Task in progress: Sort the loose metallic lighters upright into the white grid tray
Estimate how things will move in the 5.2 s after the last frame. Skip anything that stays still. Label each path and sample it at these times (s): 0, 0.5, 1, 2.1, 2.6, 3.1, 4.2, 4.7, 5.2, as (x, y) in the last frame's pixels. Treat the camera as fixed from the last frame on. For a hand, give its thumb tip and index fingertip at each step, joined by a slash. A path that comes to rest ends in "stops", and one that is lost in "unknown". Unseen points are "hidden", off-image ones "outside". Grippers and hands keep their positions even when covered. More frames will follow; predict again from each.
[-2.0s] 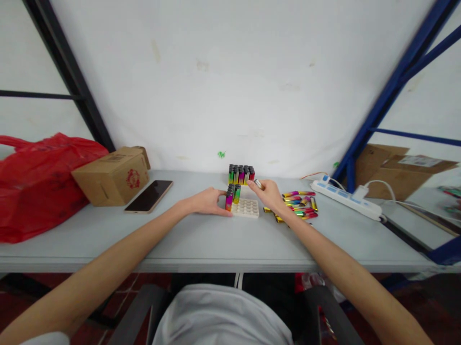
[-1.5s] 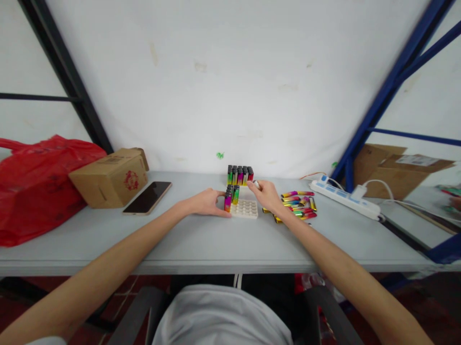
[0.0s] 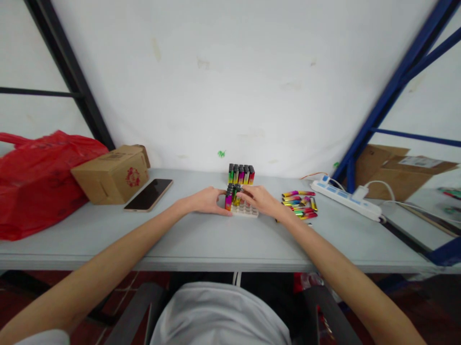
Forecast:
red and gold lighter: hidden hidden hidden hidden hidden hidden (283, 173) (257, 173) (259, 177)
right hand: (237, 195)/(243, 200) (244, 187)/(249, 197) (271, 170)/(268, 179) (285, 167)/(280, 176) (280, 191)/(279, 183) (280, 201)/(276, 193) (278, 174)/(280, 174) (255, 169)/(254, 173) unknown

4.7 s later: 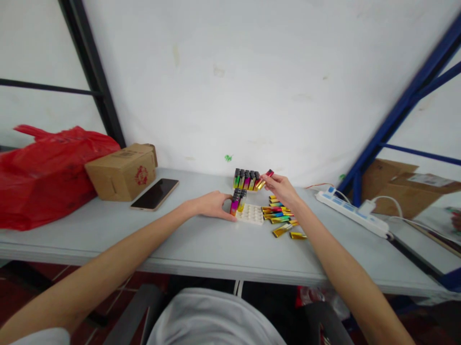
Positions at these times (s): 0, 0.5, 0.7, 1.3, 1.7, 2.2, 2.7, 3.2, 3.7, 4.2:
red and gold lighter: (264, 180) (266, 184) (267, 186) (260, 186) (248, 203) (242, 202) stops
red and gold lighter: hidden hidden hidden hidden hidden hidden (274, 200) (273, 201) (270, 190) (263, 187)

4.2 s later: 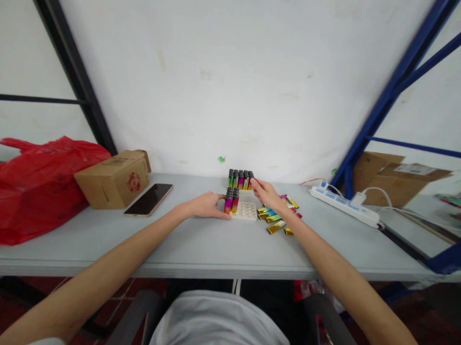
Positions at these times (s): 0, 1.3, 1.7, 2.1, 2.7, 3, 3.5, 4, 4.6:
red and gold lighter: (256, 186) (235, 206) stops
blue and gold lighter: hidden hidden hidden (269, 199) (263, 188) (257, 190) (260, 188) stops
right hand: (250, 180)/(255, 193) (234, 200)/(243, 207) (237, 200)/(247, 208) (267, 208)/(262, 208) (259, 189)/(255, 189) (252, 190)/(259, 193) unknown

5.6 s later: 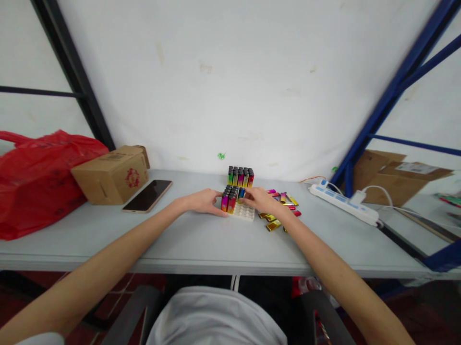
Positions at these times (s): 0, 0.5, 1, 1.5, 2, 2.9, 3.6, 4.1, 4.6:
red and gold lighter: hidden hidden (270, 193) (270, 184) (260, 187) (256, 187) (253, 186) (244, 197) (240, 199)
right hand: (241, 200)/(243, 200) (269, 189)/(265, 185) (267, 199)/(266, 194) (266, 185)/(265, 188) (254, 178)/(256, 189) (252, 176)/(257, 191) (252, 174)/(247, 188) (241, 190)/(245, 194) (240, 194)/(247, 198)

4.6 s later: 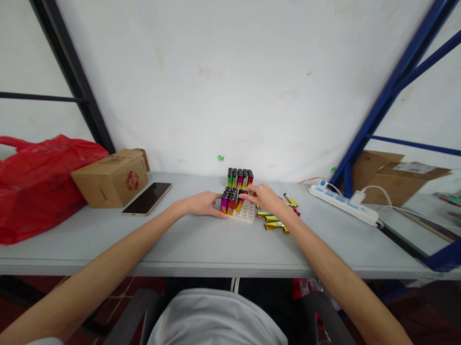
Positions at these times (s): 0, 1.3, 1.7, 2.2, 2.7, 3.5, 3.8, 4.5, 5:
silver and gold lighter: (293, 230) (293, 230) (299, 227) (282, 175) (267, 187) (261, 191) (258, 197) (240, 202) (240, 202)
right hand: (239, 196)/(247, 200) (283, 224)/(278, 219) (307, 230)/(301, 229) (285, 165)/(282, 171) (266, 177)/(267, 192) (259, 182)/(257, 196) (251, 188)/(250, 192) (238, 199)/(244, 201) (241, 202)/(249, 206)

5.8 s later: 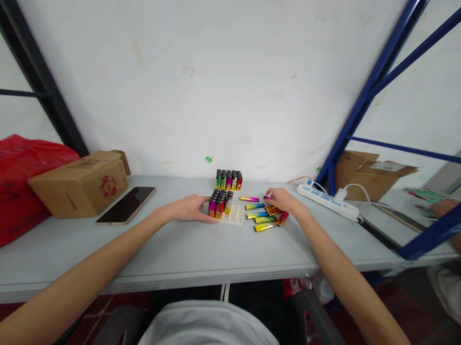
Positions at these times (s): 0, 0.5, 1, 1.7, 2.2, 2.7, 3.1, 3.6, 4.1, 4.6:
purple and gold lighter: (269, 198) (251, 187) (247, 195) (247, 194) (245, 194) (229, 206) stops
green and gold lighter: hidden hidden hidden hidden hidden hidden (277, 205) (277, 205) (269, 206) (247, 190)
right hand: (266, 200)/(265, 196) (247, 187)/(249, 192) (235, 191)/(247, 202) (238, 192)/(247, 202) (236, 193)/(237, 197) (227, 205)/(237, 212) (233, 203)/(243, 213) (266, 182)/(266, 187) (261, 209)/(259, 205) (250, 184)/(247, 184)

